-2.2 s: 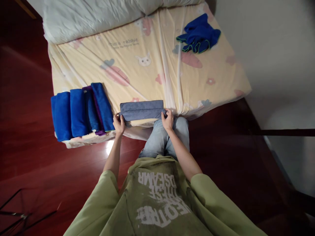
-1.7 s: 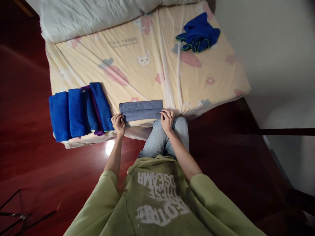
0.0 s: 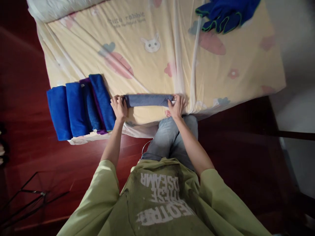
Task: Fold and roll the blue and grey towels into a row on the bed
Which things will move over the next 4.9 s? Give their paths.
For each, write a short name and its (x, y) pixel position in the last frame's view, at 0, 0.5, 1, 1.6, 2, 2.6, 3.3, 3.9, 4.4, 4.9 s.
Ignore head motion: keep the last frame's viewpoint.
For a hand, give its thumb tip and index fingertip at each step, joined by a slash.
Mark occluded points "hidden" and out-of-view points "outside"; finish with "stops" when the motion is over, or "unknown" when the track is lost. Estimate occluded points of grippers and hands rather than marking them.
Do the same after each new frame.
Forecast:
grey towel: (149, 100) (149, 98) (123, 105) (95, 105) (93, 106) stops
blue towel with green trim: (225, 13) (225, 13) (225, 13) (225, 13) (225, 13) (225, 13) (223, 7) outside (200, 96) (221, 101)
left hand: (125, 100)/(125, 97) (127, 104)/(131, 100) (116, 136)/(123, 130) (104, 131)/(102, 121) (152, 122)/(156, 117) (166, 102)/(167, 97) (165, 103)/(167, 100) (164, 102)/(168, 98) (165, 103)/(168, 98) (166, 106)/(167, 101)
right hand: (170, 100)/(172, 96) (167, 105)/(166, 101) (122, 82)/(119, 82) (120, 101)/(112, 94) (167, 138)/(162, 128) (176, 127)/(173, 121) (208, 30)/(208, 28) outside (190, 111)/(189, 114) (292, 103)/(288, 108)

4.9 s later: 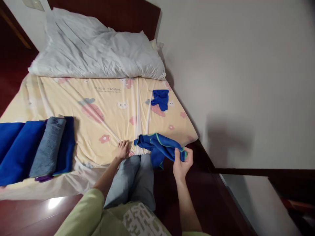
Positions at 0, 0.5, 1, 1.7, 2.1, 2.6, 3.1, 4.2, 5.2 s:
blue towel with green trim: (160, 147) (140, 184) (162, 193) (125, 193) (121, 192) (123, 183) (116, 184) (133, 149) (139, 149)
left hand: (129, 149)/(130, 145) (109, 210)/(111, 196) (111, 184)/(119, 179) (95, 198)/(102, 189) (102, 197)/(107, 189) (93, 180)/(100, 173) (81, 184)/(90, 176) outside outside
right hand: (175, 149)/(177, 152) (143, 207)/(144, 202) unknown

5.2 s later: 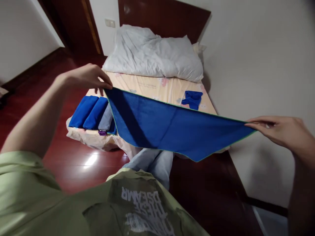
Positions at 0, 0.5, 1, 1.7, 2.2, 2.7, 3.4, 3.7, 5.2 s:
blue towel with green trim: (170, 126) (169, 97) (156, 111) (154, 122) stops
left hand: (112, 87)/(109, 84) (112, 55)/(113, 62) (120, 122)/(124, 120) (121, 136)/(123, 134) (119, 137)/(122, 134) (129, 148)/(132, 150) (137, 122)/(136, 116) (137, 122)/(137, 114) (138, 123)/(137, 117)

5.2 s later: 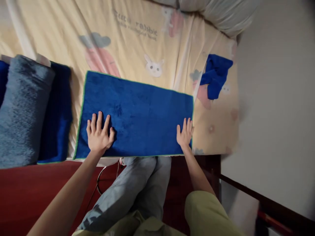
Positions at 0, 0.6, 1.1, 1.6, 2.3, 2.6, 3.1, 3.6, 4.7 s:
left hand: (116, 129)/(112, 115) (116, 129)/(112, 115) (109, 164)/(111, 148) (102, 194)/(107, 183) (103, 195)/(110, 185) (103, 194)/(110, 185) (118, 185)/(123, 176) (127, 158)/(133, 155) (158, 79)/(157, 73)
right hand: (180, 128)/(187, 121) (183, 128)/(188, 120) (142, 189)/(147, 172) (140, 202)/(143, 186) (150, 171)/(144, 170) (147, 168)/(147, 164) (146, 163)/(146, 161) (148, 158)/(145, 156) (150, 160)/(146, 158)

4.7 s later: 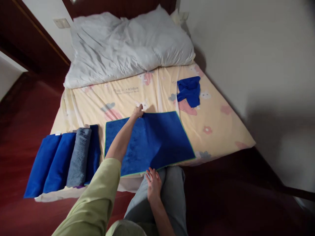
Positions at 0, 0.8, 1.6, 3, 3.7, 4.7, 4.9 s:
blue towel with green trim: (148, 141) (146, 139) (128, 180) outside (123, 134) (135, 146) (136, 145)
left hand: (144, 112)/(143, 109) (49, 102)/(60, 91) outside outside (38, 141)/(46, 134) (103, 173)/(109, 173) (107, 169)/(110, 170)
right hand: (154, 169)/(153, 170) (244, 177)/(220, 155) outside/(274, 180) outside (186, 120)/(182, 115) (171, 160)/(167, 158) (172, 158)/(166, 156)

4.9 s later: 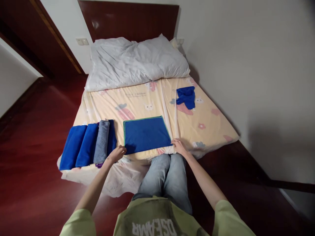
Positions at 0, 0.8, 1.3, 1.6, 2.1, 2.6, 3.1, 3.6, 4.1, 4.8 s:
left hand: (124, 151)/(126, 153) (127, 122)/(127, 122) (127, 123)/(128, 122) (127, 123)/(126, 122) (125, 121)/(125, 119) (125, 120)/(125, 119) (135, 123)/(132, 118) (138, 138)/(135, 131) (134, 145)/(132, 136) (132, 150)/(132, 142)
right hand: (175, 145)/(170, 144) (162, 119)/(161, 117) (161, 117)/(160, 118) (161, 116)/(161, 118) (161, 116)/(161, 117) (160, 115)/(161, 116) (155, 119)/(155, 115) (159, 131)/(159, 124) (164, 138)/(164, 130) (167, 142)/(166, 136)

